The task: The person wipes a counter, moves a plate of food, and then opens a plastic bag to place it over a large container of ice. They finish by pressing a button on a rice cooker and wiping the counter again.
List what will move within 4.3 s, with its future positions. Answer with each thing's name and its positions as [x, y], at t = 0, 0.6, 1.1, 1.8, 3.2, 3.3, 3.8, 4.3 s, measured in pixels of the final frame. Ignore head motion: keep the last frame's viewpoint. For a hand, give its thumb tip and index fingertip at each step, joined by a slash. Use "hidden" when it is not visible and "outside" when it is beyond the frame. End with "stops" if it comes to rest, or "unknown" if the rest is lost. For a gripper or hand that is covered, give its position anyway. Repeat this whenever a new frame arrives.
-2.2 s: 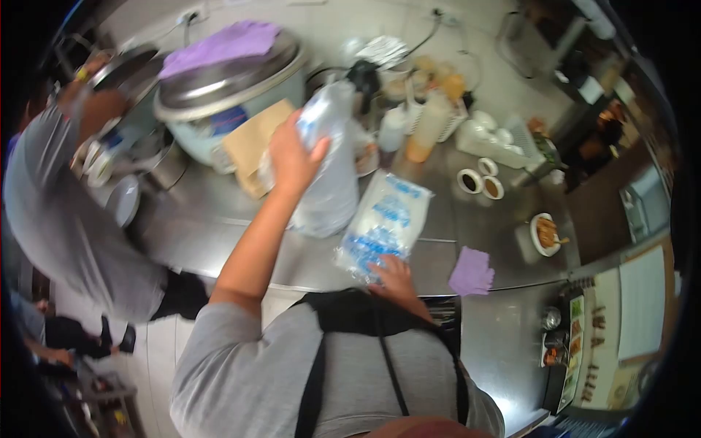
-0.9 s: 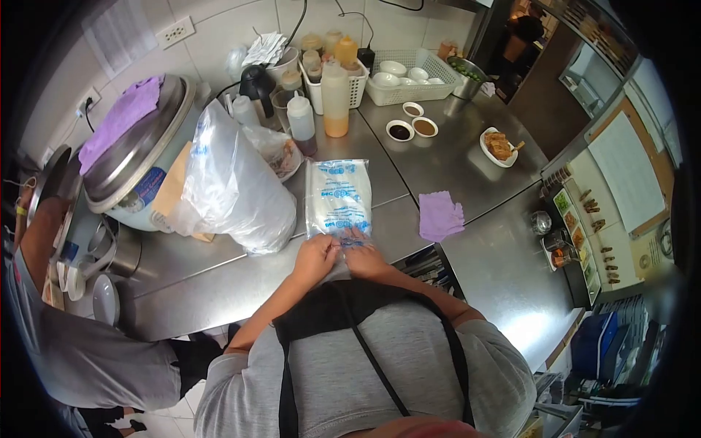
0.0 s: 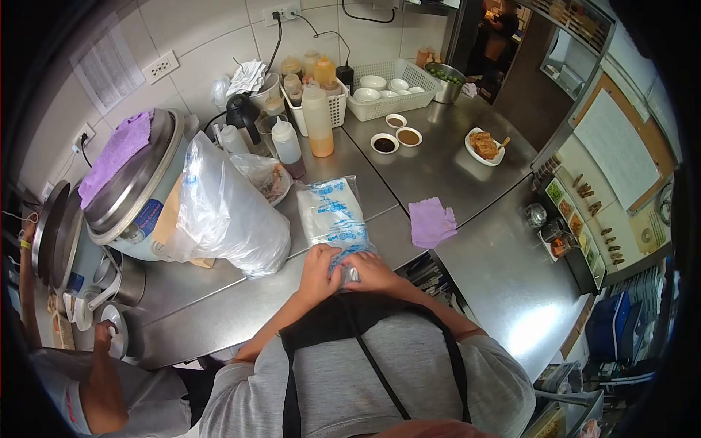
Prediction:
blue-printed pack of plastic bags: [333, 218] [334, 219] [333, 220] [331, 214] [332, 236] stops
single clear plastic bag: hidden hidden [340, 277] [292, 275] [275, 255] [269, 249] [255, 253] [247, 295]
left hand: [340, 266]/[340, 256] [347, 270]/[342, 266] [334, 264]/[330, 265] [240, 244]/[246, 250] [255, 230]/[257, 230] [248, 228]/[251, 232] [238, 244]/[241, 250] [141, 258]/[143, 257]
right hand: [349, 274]/[351, 268] [358, 268]/[351, 264] [352, 278]/[352, 267] [337, 271]/[328, 260] [298, 205]/[302, 203] [296, 206]/[298, 201] [290, 214]/[295, 211] [281, 235]/[287, 239]

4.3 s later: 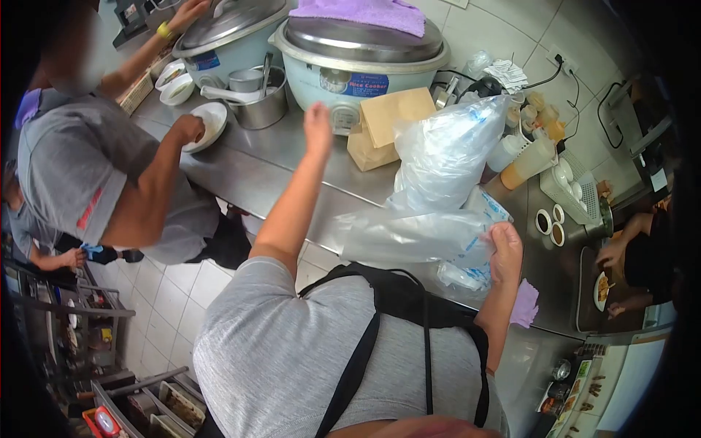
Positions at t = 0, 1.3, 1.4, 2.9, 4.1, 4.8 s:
single clear plastic bag: [422, 238] [369, 226] [371, 226] [362, 213] stops
large steel rice cooker lid: [361, 31] [361, 31] [361, 31] [361, 31] [363, 34] [343, 36]
left hand: [328, 106]/[326, 106] [304, 105]/[314, 110] [317, 119]/[324, 125] [348, 115]/[312, 108] [355, 104]/[305, 95] [347, 121]/[313, 118]
right hand: [495, 228]/[491, 232] [443, 248]/[441, 255] [444, 249]/[442, 256] [339, 109]/[343, 93] [349, 75]/[359, 61] [267, 40]/[274, 28]

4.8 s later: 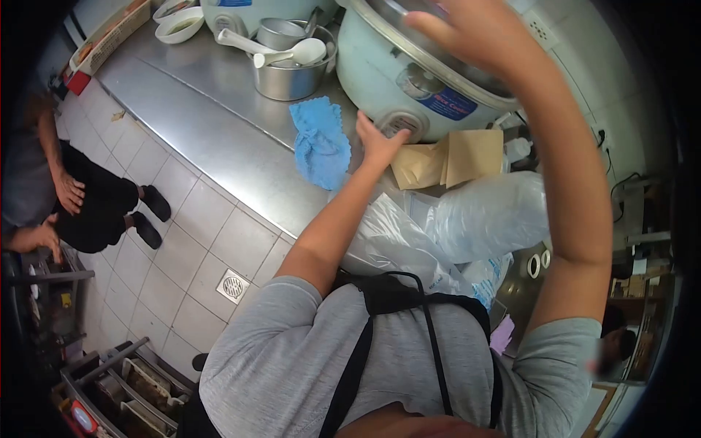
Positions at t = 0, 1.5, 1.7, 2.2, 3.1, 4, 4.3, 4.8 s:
left hand: [405, 132]/[362, 112] [394, 134]/[392, 138] [394, 134]/[391, 138] [358, 79]/[365, 78] [376, 124]/[386, 126] [393, 133]/[391, 132] [391, 134]/[390, 133] [355, 71]/[344, 66]
right hand: [420, 20]/[427, 4] [484, 320]/[489, 319] stops

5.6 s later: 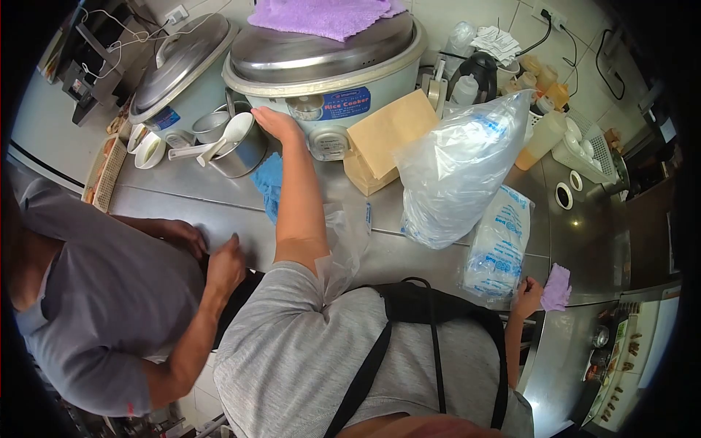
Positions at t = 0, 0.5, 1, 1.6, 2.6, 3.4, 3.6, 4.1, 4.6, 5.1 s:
large steel rice cooker lid: [322, 47] [325, 41] [323, 44] [321, 46] [317, 42] [319, 35] [330, 33] [312, 43] [324, 47] [324, 47]
left hand: [259, 108]/[254, 107] [269, 53]/[239, 57] [272, 65]/[243, 66] [278, 120]/[270, 118] [354, 135]/[301, 128] [354, 136]/[302, 127] [356, 138]/[305, 126] [342, 142]/[299, 144] [332, 152]/[335, 156] [336, 153]/[336, 156]
right hand: [525, 282]/[530, 280] [526, 282]/[530, 280] [525, 282]/[530, 280] [531, 280]/[536, 277] [299, 91]/[298, 86] [304, 97]/[303, 80] [248, 87]/[252, 81] [202, 42]/[208, 27] [553, 213]/[560, 214] [526, 274]/[532, 273]

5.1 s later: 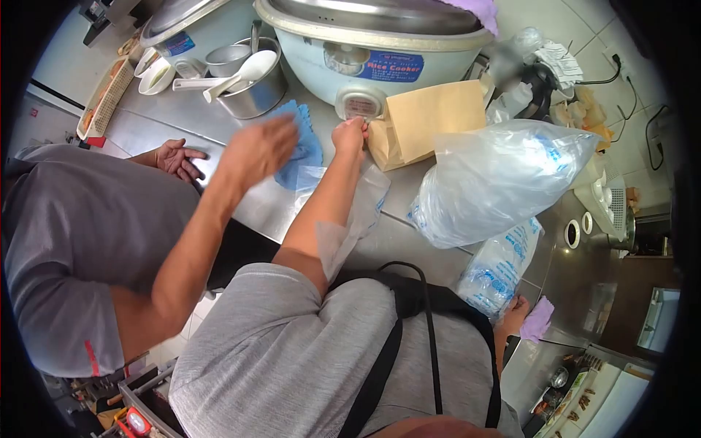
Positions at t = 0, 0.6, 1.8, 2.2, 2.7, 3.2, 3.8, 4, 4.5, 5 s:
single clear plastic bag: [350, 214] [350, 214] [332, 244] [369, 257] [449, 289] [517, 280] [505, 289] [499, 291] [536, 269] [500, 239]
left hand: [363, 118]/[362, 122] [387, 106]/[413, 105] [383, 217]/[374, 201] [416, 220]/[412, 218] [504, 321]/[505, 318] [506, 305]/[510, 286] [503, 339]/[513, 297] [498, 324]/[494, 298] [557, 287]/[571, 261] [508, 254]/[509, 236]
right hand: [516, 298]/[521, 298] [515, 298]/[520, 298] [533, 320]/[543, 319] [536, 311]/[542, 311] [490, 321]/[502, 299] [544, 295]/[544, 286] [519, 310]/[518, 306] [521, 317]/[525, 307] [534, 326]/[519, 294] [520, 307]/[517, 309]

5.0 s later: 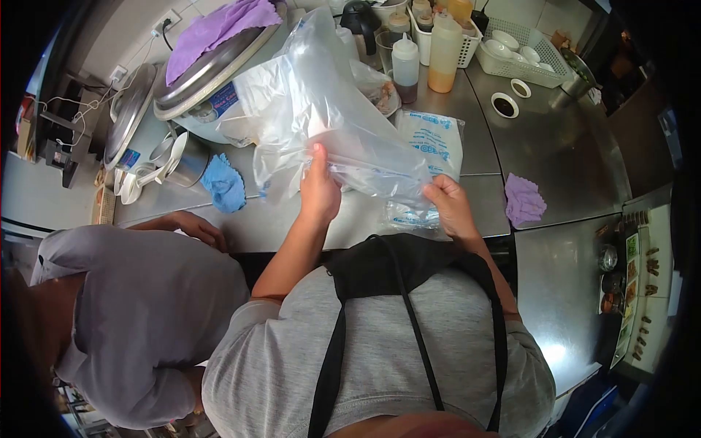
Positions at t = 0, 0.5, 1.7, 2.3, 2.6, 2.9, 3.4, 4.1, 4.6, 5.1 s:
single clear plastic bag: [340, 142] [384, 162] [330, 210] [366, 208] [359, 212] [384, 208] [373, 216] [431, 216] [420, 207] [418, 208]
left hand: [317, 144]/[336, 134] [229, 208]/[203, 195] [356, 221]/[352, 191] [339, 218]/[336, 216] [331, 211]/[327, 205] [357, 206]/[353, 198] [328, 215]/[322, 196] [443, 205]/[446, 202] [437, 188]/[437, 181] [440, 177]/[430, 166]
right hand: [426, 187]/[427, 193] [445, 180]/[435, 170] [390, 179]/[389, 178] [397, 178]/[390, 169] [411, 173]/[404, 163] [441, 173]/[434, 164] [435, 181]/[426, 170] unknown

